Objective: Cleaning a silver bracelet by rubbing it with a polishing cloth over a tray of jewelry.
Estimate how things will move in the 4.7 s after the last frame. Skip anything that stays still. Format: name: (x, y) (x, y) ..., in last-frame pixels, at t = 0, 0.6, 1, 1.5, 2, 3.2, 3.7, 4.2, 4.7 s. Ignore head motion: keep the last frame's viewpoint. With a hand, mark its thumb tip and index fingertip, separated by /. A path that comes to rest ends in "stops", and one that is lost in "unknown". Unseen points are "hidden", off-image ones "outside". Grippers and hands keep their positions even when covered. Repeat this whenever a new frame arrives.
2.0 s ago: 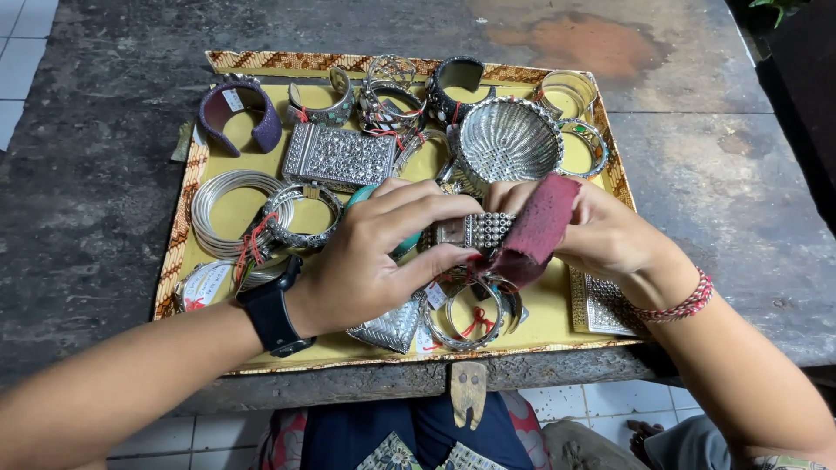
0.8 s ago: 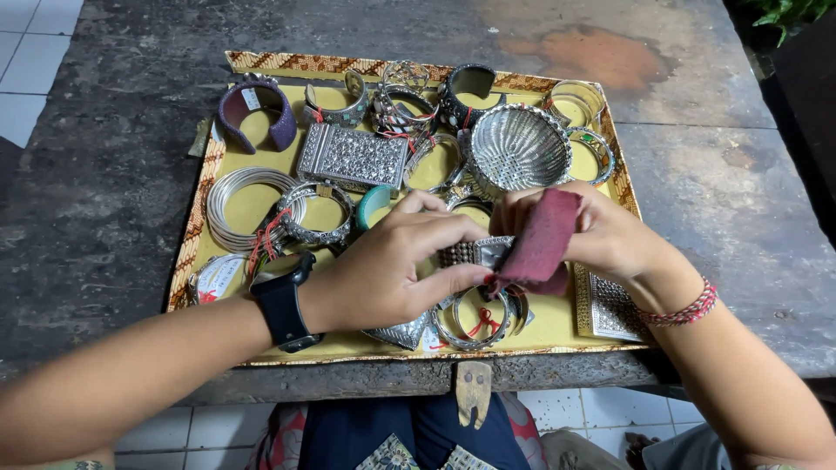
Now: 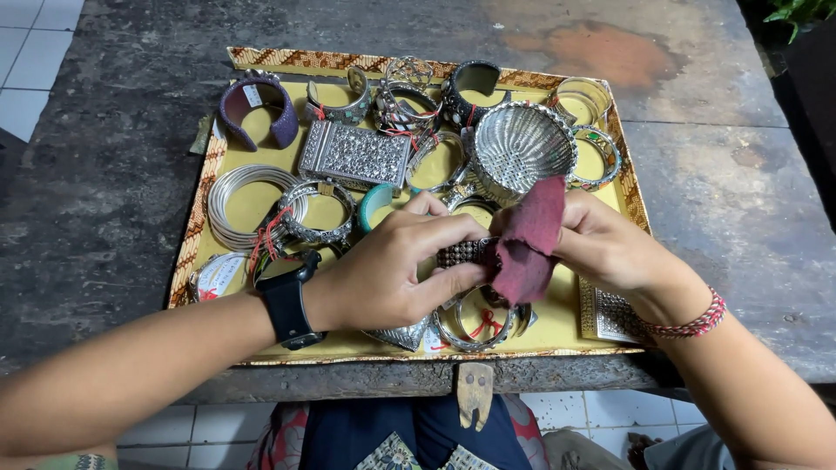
silver beaded bracelet watch: (469, 253) (464, 248) (467, 249) (462, 253) (460, 271) (457, 261) (467, 251) (449, 261) (452, 261)
maroon polishing cloth: (529, 242) (525, 244) (523, 240) (512, 240) (501, 244) (513, 242) (513, 226) (490, 234) (498, 231)
left hand: (481, 277)/(488, 250) (479, 268)/(484, 243) (490, 273)/(493, 244) (476, 270)/(484, 242) (470, 283)/(449, 281) (487, 274)/(463, 267) (472, 260)/(483, 257) (453, 254)/(488, 243) (470, 263)/(486, 261)
right hand: (531, 234)/(506, 263) (529, 241)/(496, 223) (519, 231)/(505, 267) (516, 235)/(507, 256) (497, 248)/(509, 282) (522, 257)/(515, 273) (515, 241)/(510, 274) (488, 255)/(508, 249) (485, 253)/(494, 259)

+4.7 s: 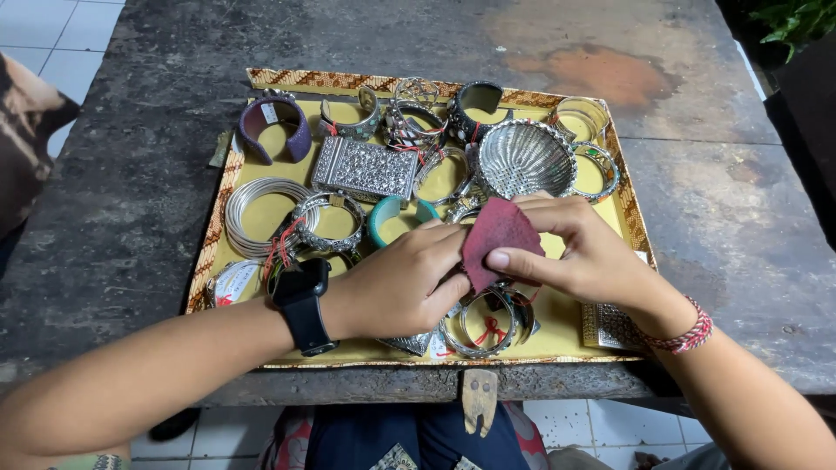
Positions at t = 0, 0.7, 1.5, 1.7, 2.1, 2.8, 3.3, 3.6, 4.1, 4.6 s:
silver beaded bracelet watch: (456, 267) (460, 267) (454, 252) (465, 243) (466, 251) (462, 244) (462, 233) (468, 241) (468, 248) (475, 264)
maroon polishing cloth: (500, 239) (508, 238) (501, 239) (520, 237) (522, 237) (514, 244) (509, 239) (520, 224) (518, 232) (518, 237)
left hand: (473, 268)/(489, 268) (468, 266)/(497, 256) (464, 256)/(498, 236) (476, 251)/(501, 237) (472, 261)/(499, 245) (469, 256)/(498, 229) (476, 244)/(491, 226) (476, 251)/(491, 237) (478, 257)/(491, 240) (484, 274)/(501, 257)
right hand: (487, 259)/(496, 265) (505, 248)/(501, 263) (501, 260)/(490, 252) (522, 253)/(502, 257) (528, 228)/(517, 259) (507, 251)/(502, 269) (509, 240)/(499, 223) (517, 220)/(502, 226) (513, 219)/(503, 233) (511, 242)/(503, 255)

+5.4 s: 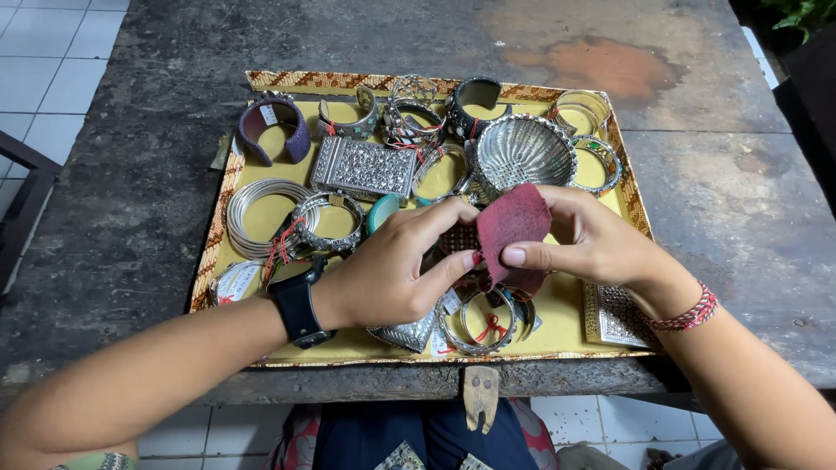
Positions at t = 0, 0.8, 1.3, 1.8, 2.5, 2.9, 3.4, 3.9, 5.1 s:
silver beaded bracelet watch: (461, 240) (469, 252) (459, 233) (472, 224) (469, 226) (474, 237) (476, 241) (477, 240) (484, 237)
maroon polishing cloth: (513, 235) (520, 229) (508, 226) (521, 224) (525, 221) (532, 226) (532, 233) (530, 236) (530, 241)
left hand: (469, 249)/(490, 230) (463, 259)/(498, 236) (464, 244)/(488, 222) (463, 235)/(486, 213) (467, 238)/(490, 214) (471, 247)/(497, 226) (472, 253)/(498, 231) (470, 249)/(498, 231) (468, 245)/(501, 224)
right hand: (506, 259)/(492, 236) (514, 233)/(503, 234) (502, 245)/(498, 223) (514, 226)/(503, 233) (513, 246)/(499, 231) (519, 224)/(505, 225) (522, 219)/(508, 231) (526, 227)/(508, 232) (530, 224)/(512, 235)

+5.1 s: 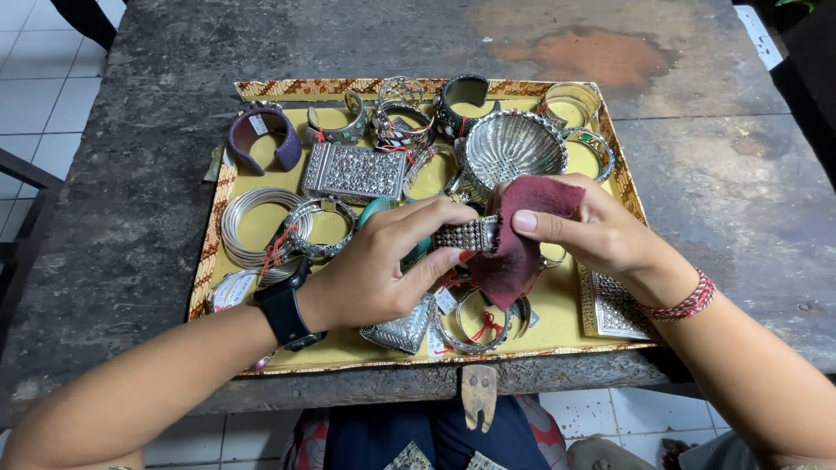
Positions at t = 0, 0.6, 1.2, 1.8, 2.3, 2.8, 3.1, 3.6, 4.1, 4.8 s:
silver beaded bracelet watch: (470, 235) (467, 254) (459, 228) (443, 253) (459, 227) (452, 243) (447, 236) (456, 225) (453, 231) (470, 226)
maroon polishing cloth: (520, 236) (517, 241) (504, 238) (496, 239) (509, 235) (504, 238) (495, 251) (495, 254) (499, 248) (507, 252)
left hand: (454, 244)/(486, 221) (468, 263)/(494, 240) (448, 241)/(469, 217) (448, 261)/(475, 235) (450, 240)/(468, 218) (461, 255)/(468, 236) (455, 247)/(463, 233) (456, 239)/(462, 226) (461, 252)/(463, 223) (456, 239)/(469, 218)
right hand: (519, 220)/(501, 231) (505, 238)/(493, 241) (500, 236)/(485, 231) (474, 246)/(482, 242) (499, 230)/(484, 231) (487, 224)/(472, 222) (476, 229)/(472, 231) (472, 239)/(468, 220) (482, 221)/(482, 225) (483, 244)/(477, 226)

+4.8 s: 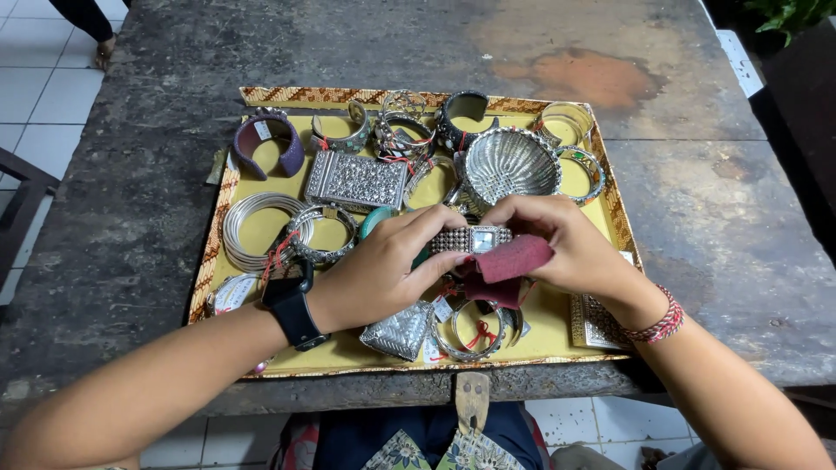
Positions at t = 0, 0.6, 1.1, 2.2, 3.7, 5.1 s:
silver beaded bracelet watch: (470, 240) (469, 252) (465, 266) (462, 297) (469, 253) (472, 268)
maroon polishing cloth: (504, 266) (509, 272) (510, 278) (505, 303) (506, 280) (518, 283)
left hand: (457, 252)/(469, 233) (462, 263)/(480, 243) (467, 280)/(482, 259) (475, 308)/(482, 292) (465, 268)/(472, 247) (466, 282)/(487, 257)
right hand: (482, 257)/(477, 240) (490, 257)/(487, 256) (501, 253)/(501, 271) (481, 290)/(503, 301) (488, 266)/(486, 249) (495, 256)/(501, 273)

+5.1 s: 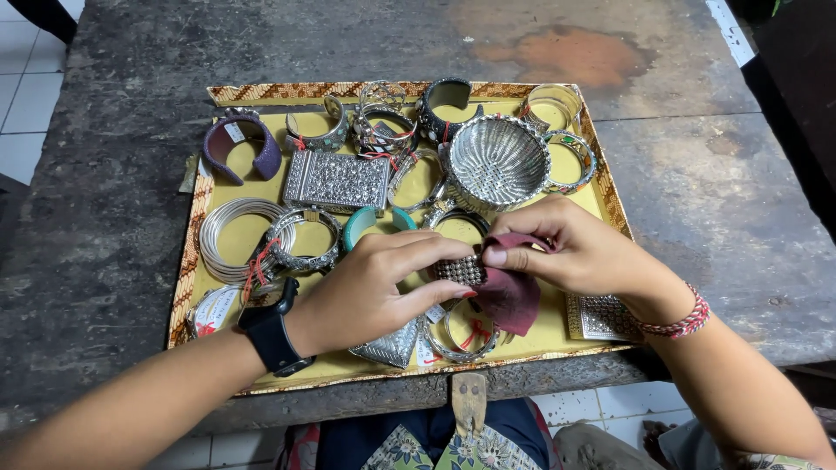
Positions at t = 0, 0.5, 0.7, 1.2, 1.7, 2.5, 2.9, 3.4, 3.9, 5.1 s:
silver beaded bracelet watch: (461, 270) (451, 275) (454, 275) (451, 275) (449, 275) (445, 274) (442, 273) (447, 278) (442, 259) (445, 257)
maroon polishing cloth: (511, 282) (502, 283) (498, 276) (498, 282) (494, 283) (490, 277) (486, 288) (490, 282) (486, 260) (486, 266)
left hand: (456, 285)/(476, 258) (462, 288)/(485, 259) (460, 284)/(480, 262) (456, 285)/(479, 264) (451, 283)/(476, 263) (450, 290)/(474, 276) (456, 290)/(474, 276) (454, 294)/(470, 276) (449, 272)/(469, 247) (443, 268)/(465, 246)
right hand: (485, 255)/(493, 272) (468, 270)/(495, 279) (476, 250)/(498, 276) (474, 261)/(497, 283) (473, 261)/(499, 282) (472, 252)/(491, 270) (467, 267)/(488, 279) (472, 247)/(486, 265) (481, 242)/(474, 237) (475, 269)/(469, 251)

